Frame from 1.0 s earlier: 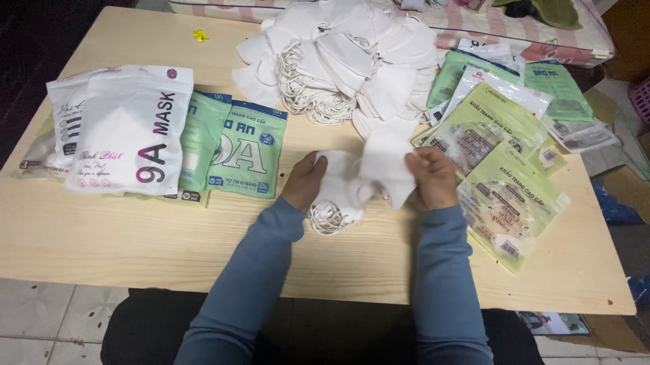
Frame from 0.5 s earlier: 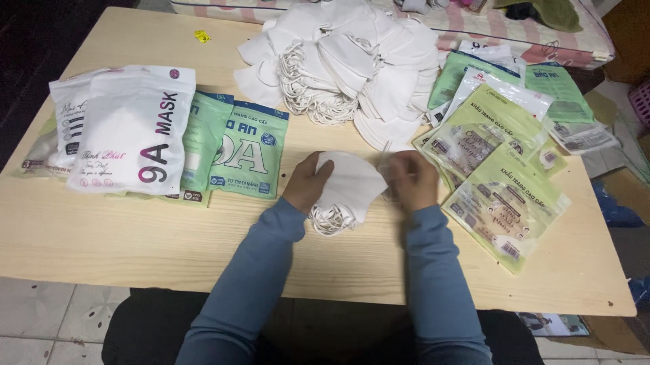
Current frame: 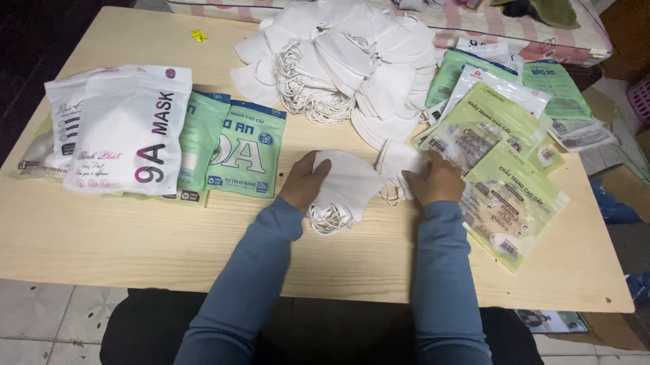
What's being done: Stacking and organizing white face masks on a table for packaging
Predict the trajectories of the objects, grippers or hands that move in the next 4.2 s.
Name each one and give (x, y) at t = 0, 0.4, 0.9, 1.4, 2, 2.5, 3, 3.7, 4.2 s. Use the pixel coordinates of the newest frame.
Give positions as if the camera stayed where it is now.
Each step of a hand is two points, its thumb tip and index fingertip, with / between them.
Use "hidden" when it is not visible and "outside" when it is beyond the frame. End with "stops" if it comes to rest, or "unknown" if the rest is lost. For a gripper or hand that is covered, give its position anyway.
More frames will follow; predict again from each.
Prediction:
stack of white face masks: (342, 189) (341, 188) (340, 189) (336, 195) (341, 194) (343, 194) (341, 196) (352, 200) (346, 195)
white folded face mask: (399, 162) (398, 163) (406, 156) (345, 183) (347, 183) (348, 183) hidden hidden hidden
white folded face mask: hidden hidden hidden (411, 163) (397, 161) (397, 162) (385, 166) (352, 167) (354, 183)
white folded face mask: hidden hidden hidden hidden hidden hidden hidden (401, 161) (414, 149)
left hand: (329, 159)/(335, 153) (330, 160)/(334, 155) (325, 159)/(331, 154) (333, 167)/(333, 151) (331, 168)/(339, 157) (334, 166)/(338, 160) (324, 143)/(338, 159) (325, 152)/(331, 142) (331, 164)/(338, 159)
right hand: (405, 174)/(430, 153) (411, 174)/(422, 167) (421, 159)/(422, 154) (363, 177)/(365, 173) (409, 178)/(409, 171) (405, 173)/(406, 169) (395, 168)/(393, 159) (405, 184)/(413, 166) (421, 161)/(423, 153)

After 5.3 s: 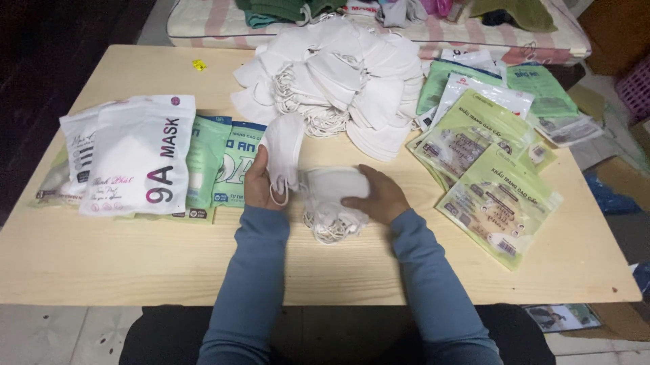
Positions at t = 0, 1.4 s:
stack of white face masks: (334, 201) (372, 146)
white folded face mask: (284, 148) (335, 187)
left hand: (261, 146)/(277, 136) (319, 166)/(322, 161)
right hand: (340, 200)/(360, 165) (392, 146)/(400, 141)

